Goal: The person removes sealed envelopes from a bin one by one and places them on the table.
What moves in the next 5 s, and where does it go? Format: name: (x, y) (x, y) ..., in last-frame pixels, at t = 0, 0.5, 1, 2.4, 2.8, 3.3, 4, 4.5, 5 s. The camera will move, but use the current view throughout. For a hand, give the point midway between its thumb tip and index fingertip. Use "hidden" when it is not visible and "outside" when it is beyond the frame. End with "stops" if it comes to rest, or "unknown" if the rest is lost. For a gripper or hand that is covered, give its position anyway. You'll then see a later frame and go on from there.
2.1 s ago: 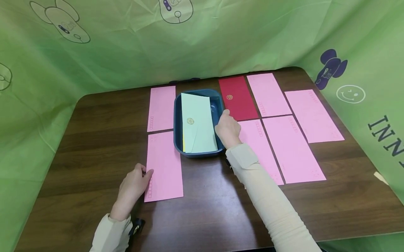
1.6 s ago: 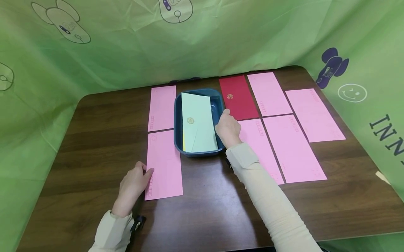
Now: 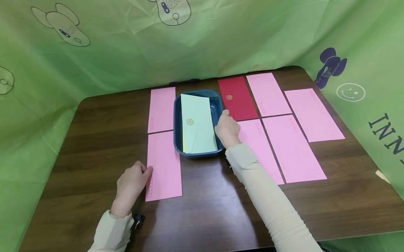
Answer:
mint green envelope: (198, 125) (198, 125) (198, 125) (196, 123) (192, 123) (187, 123) (175, 116) (155, 109) (137, 115)
left hand: (150, 174) (166, 154) (187, 137) (189, 136) (183, 137) (178, 141) (158, 140) (140, 136) (125, 138)

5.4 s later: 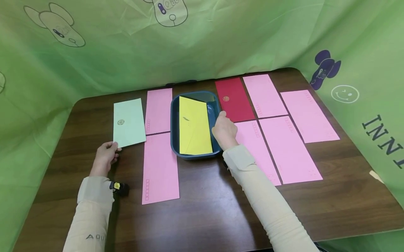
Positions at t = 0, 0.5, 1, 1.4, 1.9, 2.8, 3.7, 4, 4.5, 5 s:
left hand: (117, 143) (120, 141) (120, 139) (120, 138) (120, 137) (120, 136) (132, 123) (170, 122) (187, 133) (184, 128)

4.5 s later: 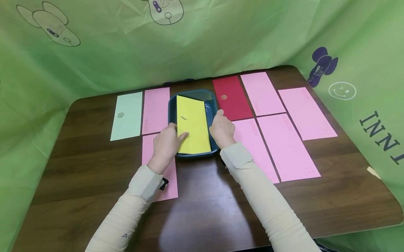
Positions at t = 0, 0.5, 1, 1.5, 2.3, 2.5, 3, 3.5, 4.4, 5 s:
yellow envelope: (193, 125) (190, 125) (187, 123) (182, 125) (164, 133) (163, 138) (151, 146) (131, 159) (118, 173) (120, 174)
left hand: (185, 132) (181, 127) (177, 126) (171, 128) (150, 140) (149, 145) (136, 155) (115, 168) (103, 183) (105, 183)

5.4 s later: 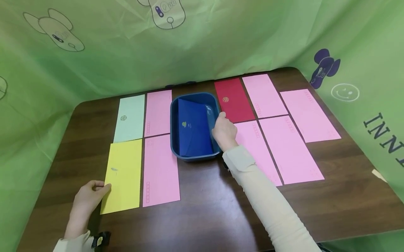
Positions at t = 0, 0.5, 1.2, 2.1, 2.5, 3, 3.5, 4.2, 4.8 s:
dark blue envelope: (194, 128) (194, 128) (194, 128) (194, 128) (194, 128) (193, 126) (194, 125) (178, 122) (169, 118)
left hand: (109, 185) (110, 186) (112, 184) (157, 154) (180, 140) (186, 141) (187, 143) (169, 144) (159, 147)

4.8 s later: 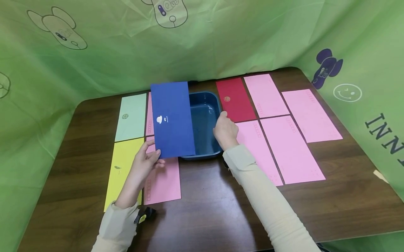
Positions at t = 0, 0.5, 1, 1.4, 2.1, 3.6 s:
dark blue envelope: (172, 119) (150, 121) (105, 128) (91, 138) (91, 146) hidden
left hand: (161, 146) (136, 149) (93, 156) (74, 163) (78, 167) unknown

